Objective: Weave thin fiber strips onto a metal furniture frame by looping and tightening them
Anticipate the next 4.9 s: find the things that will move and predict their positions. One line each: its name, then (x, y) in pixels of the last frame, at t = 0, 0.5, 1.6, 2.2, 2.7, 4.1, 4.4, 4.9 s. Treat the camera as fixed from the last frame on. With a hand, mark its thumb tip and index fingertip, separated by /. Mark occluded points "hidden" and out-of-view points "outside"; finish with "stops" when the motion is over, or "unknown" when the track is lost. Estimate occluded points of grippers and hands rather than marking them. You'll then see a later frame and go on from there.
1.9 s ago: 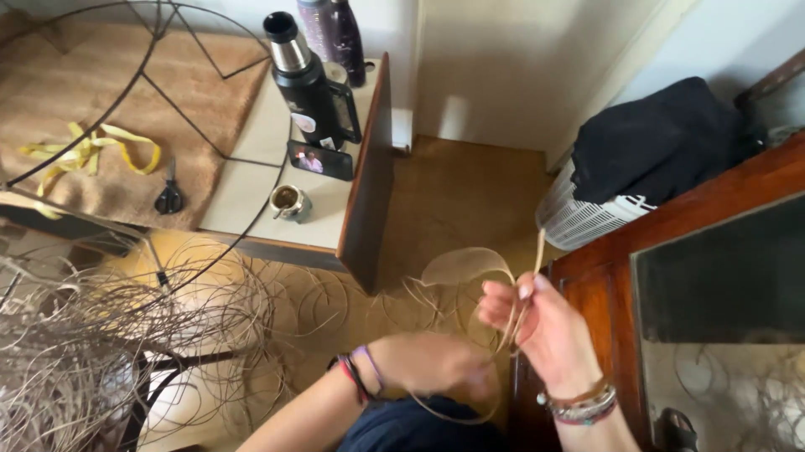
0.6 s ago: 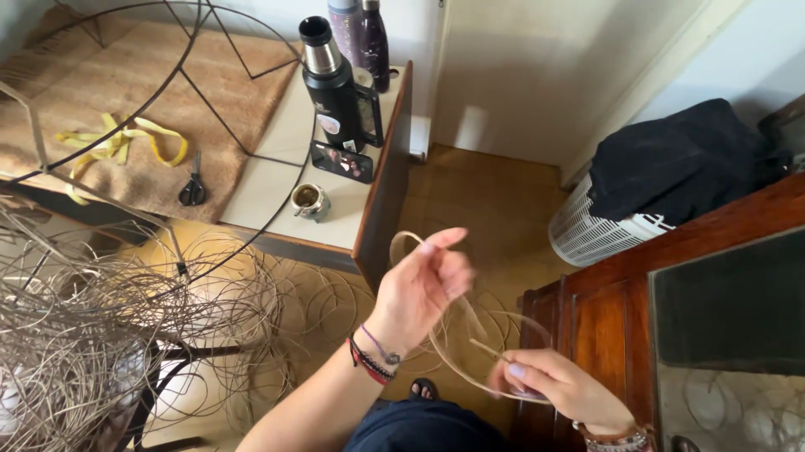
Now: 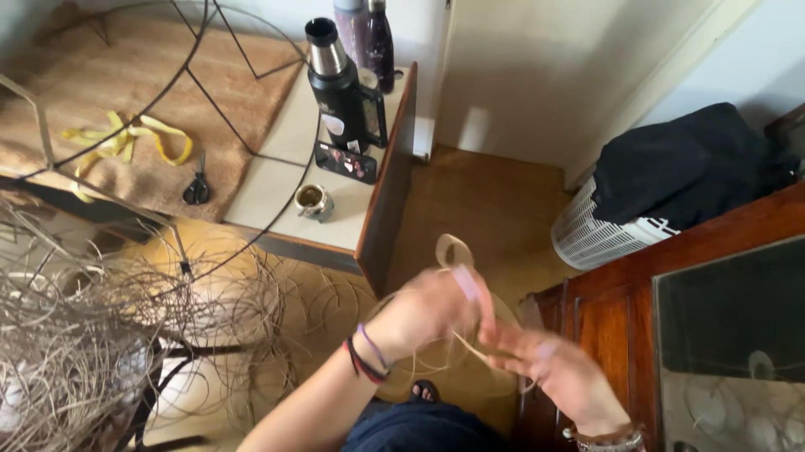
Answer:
long tan fiber strand: (472, 345) (493, 332) (506, 322) (479, 308) (482, 330) (483, 345) (505, 322) (467, 339)
left hand: (459, 288)/(479, 319) (476, 311)/(502, 302) (463, 308)/(495, 282) (459, 289)/(485, 280) (466, 280)/(461, 280) (452, 261)/(488, 253) (479, 376)/(483, 382) (448, 278)/(468, 298)
right hand: (530, 345)/(508, 347) (508, 375)/(507, 400) (513, 361)/(514, 384) (509, 358)/(512, 388) (508, 354)/(501, 365) (483, 392)/(501, 407) (535, 317)/(528, 345) (511, 328)/(511, 357)

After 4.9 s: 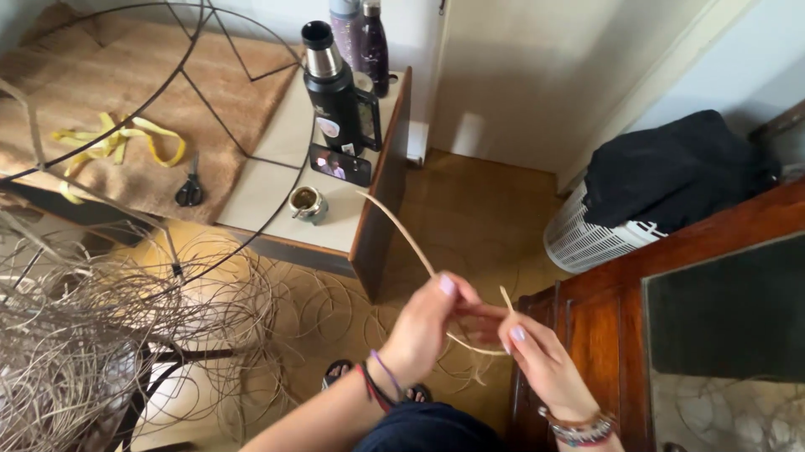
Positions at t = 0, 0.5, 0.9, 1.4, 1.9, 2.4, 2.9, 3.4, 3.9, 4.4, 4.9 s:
long tan fiber strand: (465, 339) (472, 310) (482, 351) (477, 363) (475, 364) (469, 366) (425, 296) (406, 286) (423, 279) (416, 298) (411, 310)
left hand: (447, 278)/(467, 298) (483, 309)/(506, 294) (437, 264)/(472, 262) (487, 325)/(524, 309) (481, 313)/(519, 309) (467, 333)/(473, 294) (376, 337)/(363, 274) (290, 321)/(287, 317) (308, 323)/(313, 320) (357, 324)/(352, 327) (405, 331)/(395, 292)
right hand: (509, 328)/(509, 357) (498, 315)/(480, 297) (517, 325)/(497, 334) (491, 334)/(477, 368) (493, 340)/(485, 355) (476, 325)/(469, 327) (480, 306)/(478, 302) (516, 285)/(507, 278) (515, 279)/(506, 276) (471, 296)/(463, 294) (422, 308)/(418, 304)

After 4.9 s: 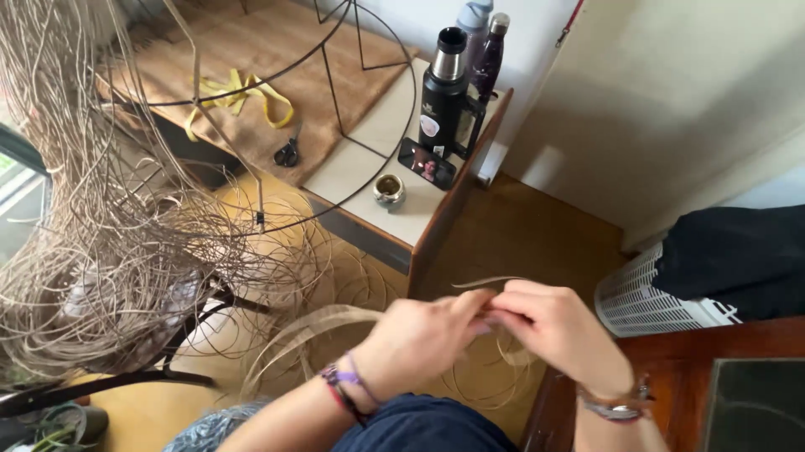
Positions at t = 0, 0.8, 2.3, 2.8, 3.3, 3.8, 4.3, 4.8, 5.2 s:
long tan fiber strand: (484, 314) (421, 263) (237, 211) (228, 181) (211, 137) (136, 2) outside outside outside
left hand: (477, 332)/(475, 293) (298, 288)/(303, 283) (226, 214)/(221, 177) (188, 184)/(186, 193) (168, 141)/(175, 145) outside outside outside outside
right hand: (495, 315)/(490, 311) (538, 277)/(530, 281) (243, 207)/(255, 213) (275, 185)/(274, 188) (262, 141)/(259, 147) (175, 1)/outside outside outside outside

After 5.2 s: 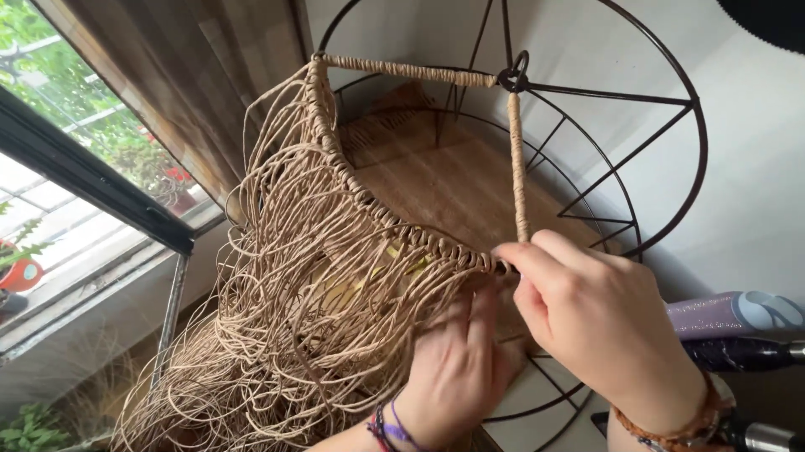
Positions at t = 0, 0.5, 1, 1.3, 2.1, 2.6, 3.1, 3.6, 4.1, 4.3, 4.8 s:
long tan fiber strand: (501, 264) (527, 313) (515, 348) (511, 375) (514, 435) outside outside (517, 444) (518, 440) outside outside
left hand: (501, 338)/(489, 275) (504, 362)/(496, 358) outside outside outside outside/(453, 427) outside outside outside outside/(494, 444) outside/(499, 449)
right hand: (528, 269)/(504, 257) (537, 354)/(529, 320) (499, 370)/(511, 362) (502, 352)/(507, 351) outside outside outside outside outside outside outside

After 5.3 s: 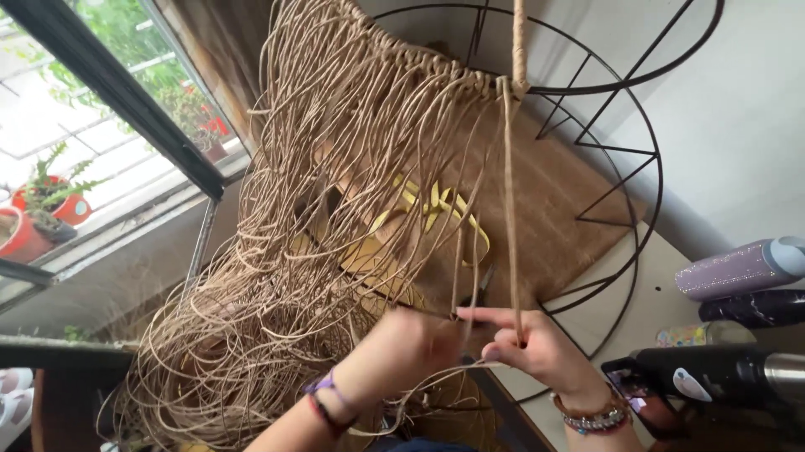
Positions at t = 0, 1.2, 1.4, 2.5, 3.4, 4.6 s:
long tan fiber strand: (516, 308) (503, 290) (500, 286) (498, 293) (503, 185) (510, 142)
left hand: (451, 351)/(441, 358) (498, 337)/(489, 326) (497, 327)/(473, 323) (494, 235)/(523, 224) (498, 261)/(502, 206) (480, 128)/(496, 120)
right hand: (481, 350)/(458, 320) (468, 376)/(467, 354) (471, 352)/(468, 350) (464, 338)/(477, 371) (495, 191)/(488, 201) (513, 188)/(503, 183)

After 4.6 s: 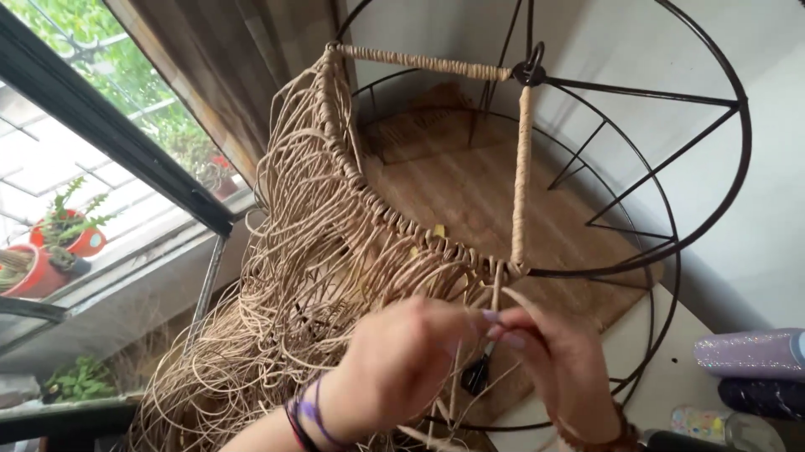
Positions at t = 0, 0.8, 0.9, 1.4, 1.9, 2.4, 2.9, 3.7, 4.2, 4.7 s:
long tan fiber strand: (497, 308) (509, 328) (509, 330) (506, 332) (505, 314) (506, 317) (507, 319) (503, 304) (502, 309) (499, 337)
left hand: (457, 331)/(474, 325) (353, 392)/(350, 390) (395, 358)/(395, 346) (379, 315)/(364, 286) (333, 365)/(320, 352) (402, 390)/(400, 387) (418, 357)/(419, 357) (487, 333)/(484, 300) (467, 333)/(468, 302) (446, 340)/(480, 289)
right hand: (504, 333)/(493, 323) (540, 317)/(527, 301) (530, 319)/(515, 310) (521, 321)/(509, 310) (529, 318)/(516, 310) (528, 317)/(514, 309) (530, 300)/(522, 284) (523, 307)/(515, 306) (518, 311)/(507, 321) (514, 315)/(499, 325)

